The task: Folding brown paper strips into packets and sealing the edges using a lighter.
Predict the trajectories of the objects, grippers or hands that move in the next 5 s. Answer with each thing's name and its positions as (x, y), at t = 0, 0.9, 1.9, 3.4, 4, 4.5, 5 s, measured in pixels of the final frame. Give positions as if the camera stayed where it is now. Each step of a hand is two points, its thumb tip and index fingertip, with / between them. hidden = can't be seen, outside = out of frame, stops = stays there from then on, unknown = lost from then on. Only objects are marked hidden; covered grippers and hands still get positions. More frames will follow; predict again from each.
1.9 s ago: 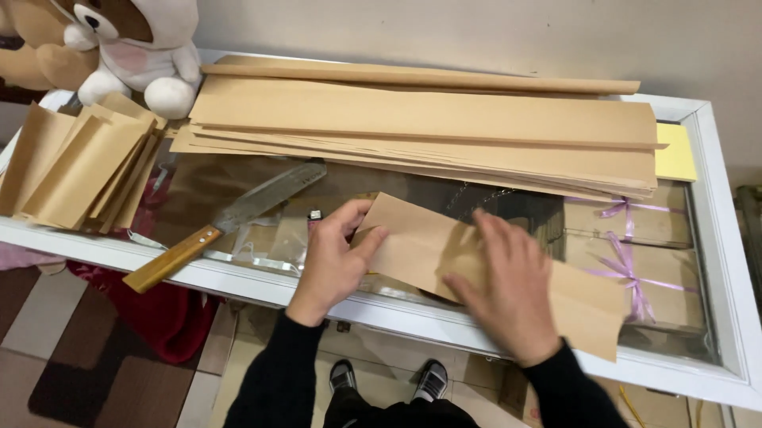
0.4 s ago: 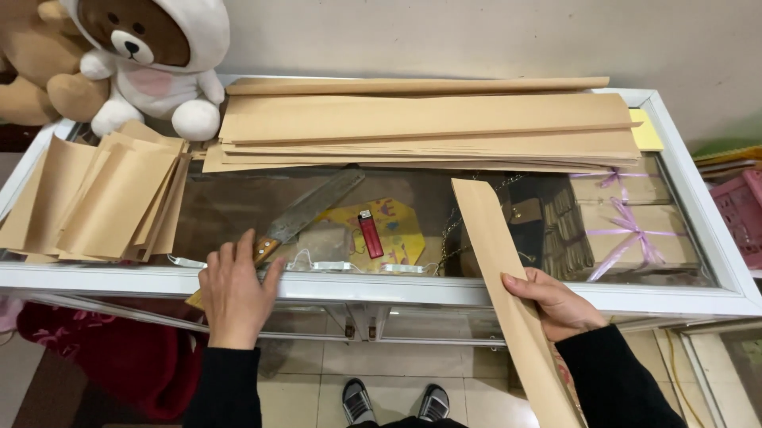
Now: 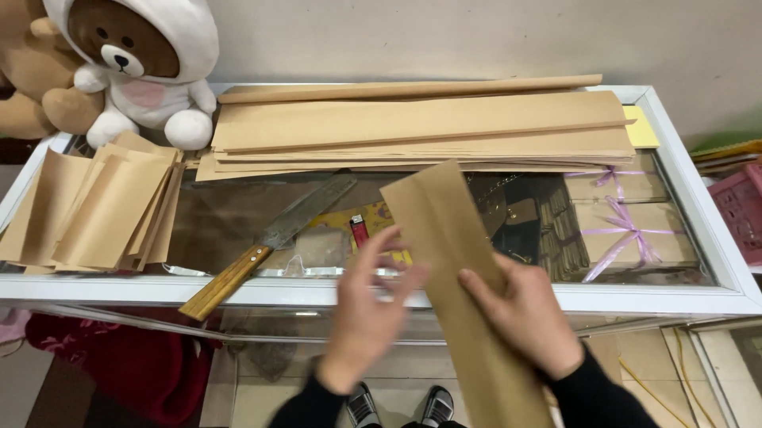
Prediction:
wooden-handled knife: (279, 235) (279, 235) (275, 241) (395, 255) (403, 257) (369, 276) (396, 264)
brown paper strip: (470, 303) (487, 312) (513, 305) (493, 304) (500, 314) (523, 313) (496, 317)
left hand: (426, 270)/(402, 231) (454, 242)/(451, 253) (260, 277)/(239, 242) (381, 289)/(361, 259) (387, 288)/(368, 257) (352, 309)/(333, 277) (383, 294)/(362, 262)
right hand: (463, 277)/(464, 257) (468, 277)/(479, 288) (509, 257)/(499, 274) (485, 273)/(476, 277) (493, 285)/(485, 289) (517, 286)/(510, 294) (486, 291)/(478, 299)

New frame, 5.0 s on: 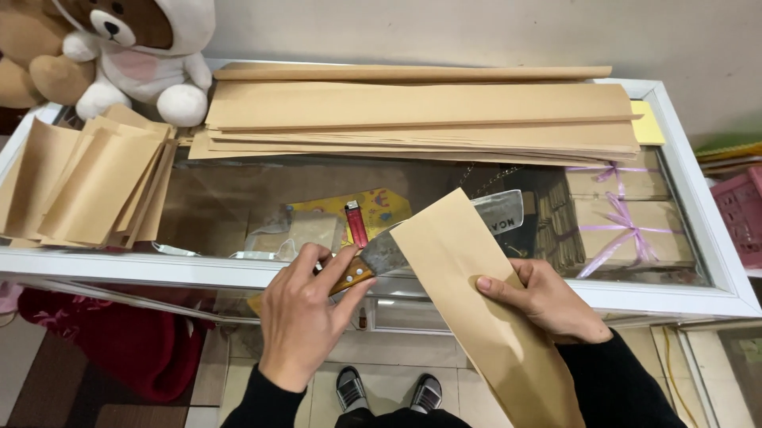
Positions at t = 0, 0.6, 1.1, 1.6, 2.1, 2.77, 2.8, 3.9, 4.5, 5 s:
wooden-handled knife: (386, 252) (368, 258) (356, 244) (235, 190) (242, 179) stops
red lighter: (356, 225) (356, 225) (356, 225) (356, 225) (356, 225) (300, 216) (297, 217) hidden (282, 220) (282, 220)
brown paper strip: (486, 309) (489, 310) (481, 317) (549, 153) (472, 212) (483, 213) (484, 212) (397, 183) (395, 199) (371, 218)
left hand: (372, 282)/(353, 249) (349, 293)/(330, 255) (336, 277)/(321, 244) (237, 216)/(205, 203) (244, 207)/(212, 188) (319, 242)/(315, 225) (316, 241)/(309, 222) (348, 165)/(331, 145) (342, 202)/(362, 205) (315, 213)/(321, 246)
right hand: (477, 283)/(469, 291) (480, 286)/(481, 301) (470, 299)/(467, 307) (562, 157)/(562, 140) (426, 240)/(429, 205) (425, 241)/(432, 208) (425, 238)/(434, 208) (510, 227)/(506, 202) (486, 232)/(480, 223) (483, 227)/(473, 244)

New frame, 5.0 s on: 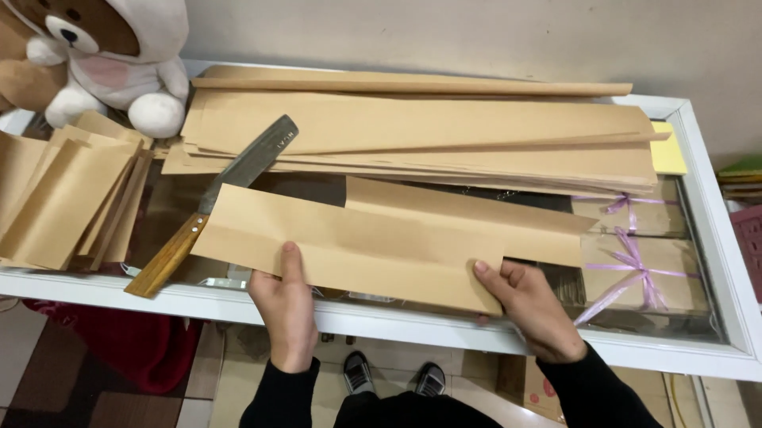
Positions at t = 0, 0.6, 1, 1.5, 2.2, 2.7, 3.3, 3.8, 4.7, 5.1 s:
red lighter: (262, 242) (262, 242) (262, 242) (262, 242) (262, 242) (262, 242) (262, 242) (262, 242) (351, 241) (386, 250)
brown paper strip: (351, 252) (424, 266) (424, 272) (422, 270) (420, 271) (419, 271) (448, 266) stops
left hand: (290, 246)/(293, 285) (425, 295)/(438, 246) (465, 310)/(449, 255) (386, 290)/(378, 247) (387, 288)/(379, 250) (385, 288)/(379, 251) (423, 296)/(406, 246) (400, 288)/(393, 245) (362, 252)/(351, 232) (384, 261)/(395, 250)
right hand: (474, 266)/(462, 283) (466, 266)/(467, 286) (464, 266)/(473, 285) (461, 263)/(485, 284) (463, 262)/(487, 283) (461, 262)/(487, 283) (494, 256)/(521, 260) (405, 270)/(409, 249) (408, 274)/(409, 250) (408, 274)/(405, 245)

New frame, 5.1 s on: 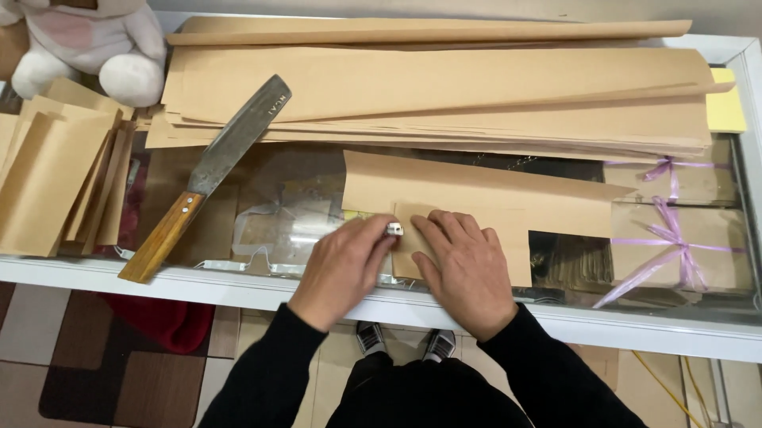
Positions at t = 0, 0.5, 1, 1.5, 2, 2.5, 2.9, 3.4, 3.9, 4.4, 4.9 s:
wooden-handled knife: (207, 177) (207, 177) (207, 177) (207, 177) (207, 177) (207, 177) (207, 177) (208, 177) (224, 204) (302, 288) (288, 284)
red lighter: (393, 232) (395, 200) (388, 281) (393, 187) (275, 230) (255, 234) stops
brown paper strip: (462, 244) (462, 245) (462, 246) (462, 245) (457, 242) (435, 242) (397, 298) (478, 303) (519, 321) (516, 301) (491, 299)
left hand: (392, 244)/(403, 232) (397, 213)/(397, 204) (388, 293)/(389, 284) (397, 201)/(389, 194) (280, 233)/(272, 201) (347, 250)/(324, 198) (354, 260)/(370, 252) (198, 221)/(148, 187) (212, 265)/(174, 216) (270, 334)/(257, 295) (255, 324)/(241, 293)
right hand: (418, 256)/(415, 224) (418, 257)/(410, 223) (406, 262)/(414, 216) (406, 272)/(413, 222) (422, 255)/(441, 202) (438, 239)/(444, 223) (403, 323)/(409, 316) (483, 317)/(471, 329) (523, 341)/(507, 337) (516, 321)/(502, 317) (495, 321)/(485, 321)

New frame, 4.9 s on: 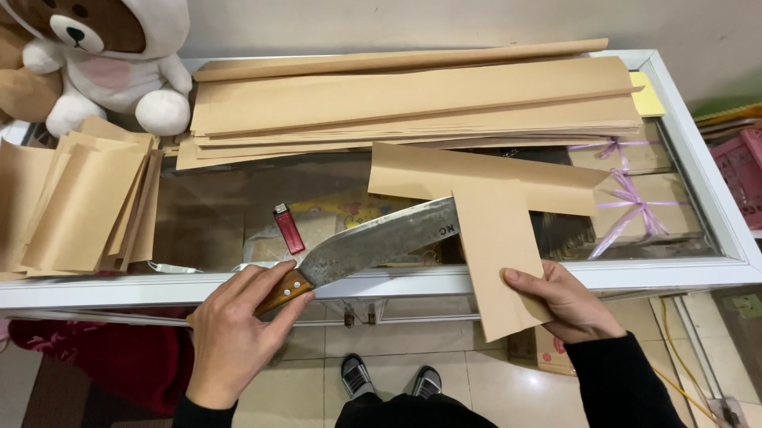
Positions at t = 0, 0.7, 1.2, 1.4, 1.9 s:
wooden-handled knife: (329, 262) (382, 246) (373, 258) (344, 266) (369, 258)
brown paper strip: (500, 259) (458, 273) (458, 276) (473, 271) (445, 279)
left hand: (307, 293)/(293, 267) (362, 278)/(344, 247) (351, 293)/(334, 253) (322, 303)/(304, 264) (350, 291)/(331, 255)
right hand: (507, 276)/(498, 280) (464, 294)/(456, 289) (470, 296)/(462, 291) (483, 292)/(476, 289) (455, 296)/(446, 295)

